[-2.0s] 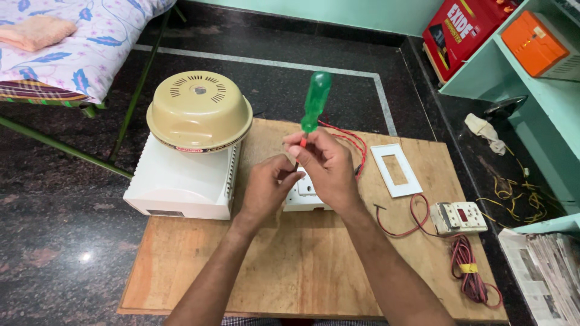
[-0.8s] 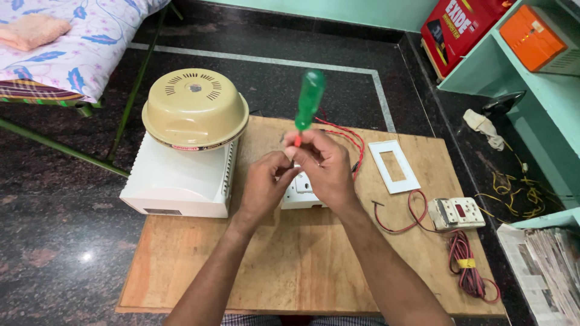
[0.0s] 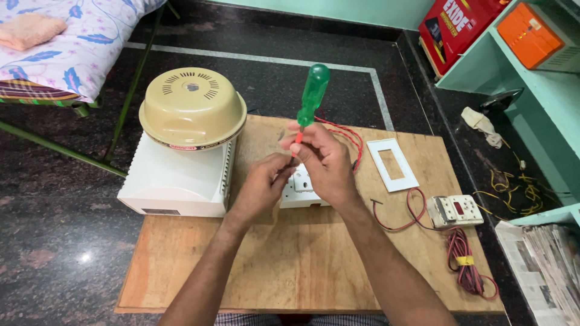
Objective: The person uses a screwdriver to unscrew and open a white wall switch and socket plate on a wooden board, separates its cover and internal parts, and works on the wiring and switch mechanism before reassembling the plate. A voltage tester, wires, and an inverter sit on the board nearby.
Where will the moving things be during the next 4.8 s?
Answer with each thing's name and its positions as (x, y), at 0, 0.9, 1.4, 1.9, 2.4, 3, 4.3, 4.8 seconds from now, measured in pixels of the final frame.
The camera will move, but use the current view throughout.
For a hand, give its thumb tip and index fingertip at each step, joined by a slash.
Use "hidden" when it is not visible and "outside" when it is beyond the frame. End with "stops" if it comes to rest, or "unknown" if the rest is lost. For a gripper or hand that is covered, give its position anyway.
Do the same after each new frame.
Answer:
green-handled screwdriver: (303, 126) (313, 152) stops
left hand: (297, 170)/(294, 165) (293, 181)/(279, 183) (280, 182)/(275, 178) (282, 184)/(284, 176) (279, 179)/(284, 172) (277, 181)/(283, 171) (282, 177)/(271, 177) (281, 180)/(281, 173)
right hand: (295, 145)/(290, 132) (304, 208)/(307, 163) stops

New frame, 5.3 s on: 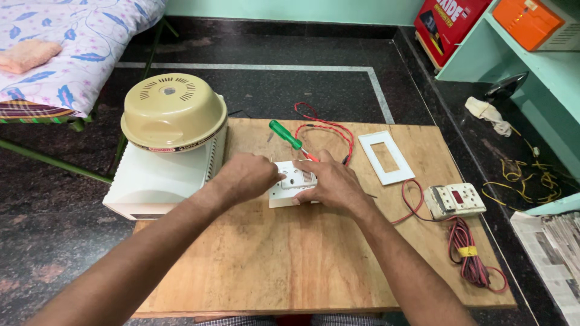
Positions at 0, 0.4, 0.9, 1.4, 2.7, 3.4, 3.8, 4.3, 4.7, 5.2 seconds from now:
white switch and socket plate: (297, 179) (297, 179) (297, 180) (297, 180) (309, 176) (311, 177) (308, 177) (302, 170) (299, 161) (289, 171)
cream plastic switch back box: (290, 202) (291, 202) (290, 202) (290, 202) (316, 195) (304, 199) (311, 198) (304, 197) (314, 186) (314, 183)
left hand: (277, 178)/(265, 178) (277, 179)/(273, 173) (276, 178)/(267, 177) (277, 156)/(268, 160) (308, 204)/(300, 151) (306, 200)/(302, 166) (304, 201)/(302, 158) (306, 195)/(297, 154) (317, 177)/(294, 161) (311, 168)/(283, 172)
right hand: (297, 204)/(296, 163) (298, 204)/(297, 163) (298, 204)/(297, 164) (299, 204)/(298, 164) (329, 209)/(334, 154) (323, 209)/(322, 161) (321, 209)/(324, 162) (324, 201)/(334, 150) (310, 200)/(333, 144) (304, 218)/(336, 152)

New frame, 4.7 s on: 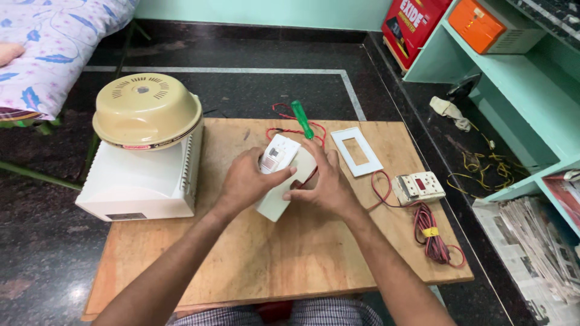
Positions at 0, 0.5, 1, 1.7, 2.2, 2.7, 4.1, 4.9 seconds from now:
green-handled screwdriver: (309, 135) (309, 135) (309, 135) (333, 173) (317, 186) stops
white switch and socket plate: (275, 158) (265, 169) (265, 183) (241, 195) (243, 188) (241, 179) (242, 172) (247, 173)
cream plastic switch back box: (290, 182) (289, 178) (291, 179) (270, 191) (273, 186) (260, 183) (266, 168) (290, 179)
twisted red wire: (297, 124) (297, 124) (297, 124) (297, 124) (297, 124) (280, 138) (283, 138) (290, 140)
left hand: (292, 172)/(269, 159) (286, 164)/(260, 170) (276, 168)/(269, 180) (243, 181)/(248, 179) (245, 174)/(252, 176) (243, 162)/(236, 172) (280, 189)/(254, 183) (269, 188)/(265, 170)
right hand: (287, 195)/(306, 141) (281, 212)/(309, 147) (285, 207)/(303, 157) (343, 189)/(342, 176) (297, 179)/(293, 159) (284, 179)/(285, 172) (281, 175)/(271, 163) (298, 173)/(289, 167)

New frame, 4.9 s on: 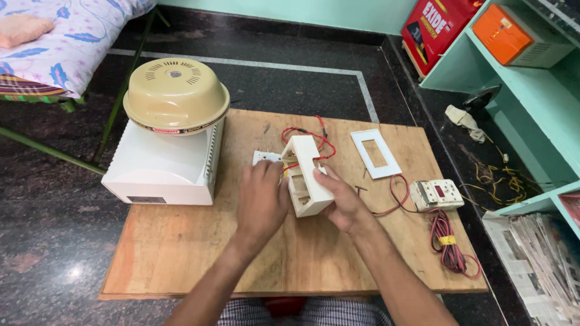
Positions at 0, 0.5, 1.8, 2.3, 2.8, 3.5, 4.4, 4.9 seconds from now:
white switch and socket plate: (267, 166) (287, 188) (272, 199) stops
cream plastic switch back box: (306, 176) (332, 148) (412, 105) (405, 124) (395, 147) (388, 152) (372, 152) (383, 143)
twisted red wire: (313, 136) (302, 157) (332, 138) (344, 116) (335, 125) (325, 117) (300, 133) (300, 133)
left hand: (287, 183)/(284, 165) (283, 173)/(283, 173) (245, 173)/(243, 183) (253, 163)/(253, 167) (271, 150)/(261, 139) (252, 185)/(241, 166) (366, 185)/(360, 146) (353, 196)/(369, 183)
right hand: (316, 171)/(306, 164) (343, 148)/(330, 139) (443, 114)/(413, 99) (434, 130)/(407, 121) (414, 140)/(402, 143) (404, 148)/(395, 146) (390, 156)/(388, 144) (403, 143)/(395, 135)

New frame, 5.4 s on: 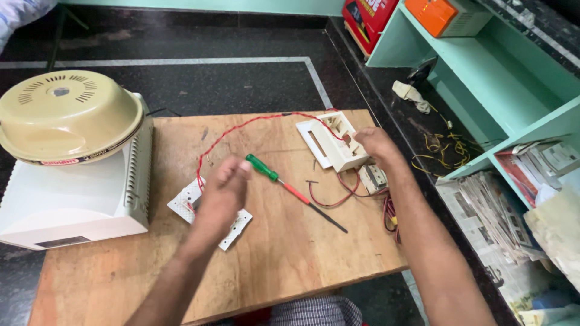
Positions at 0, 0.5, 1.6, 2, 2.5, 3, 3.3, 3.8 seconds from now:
green-handled screwdriver: (282, 182) (282, 182) (283, 152) (258, 186) (249, 201) (269, 207) (249, 193) (249, 193)
left hand: (248, 165)/(249, 178) (245, 120)/(265, 113) (190, 230)/(179, 210) (238, 239)/(181, 190) (240, 238)/(187, 193) (232, 226)/(185, 188) (221, 227)/(198, 199) (223, 220)/(209, 188)
right hand: (350, 131)/(346, 134) (280, 157)/(272, 109) (282, 152)/(285, 145) (259, 201)/(238, 185) (263, 214)/(226, 201) (269, 230)/(257, 213) (242, 233)/(242, 182) (246, 223)/(250, 198)

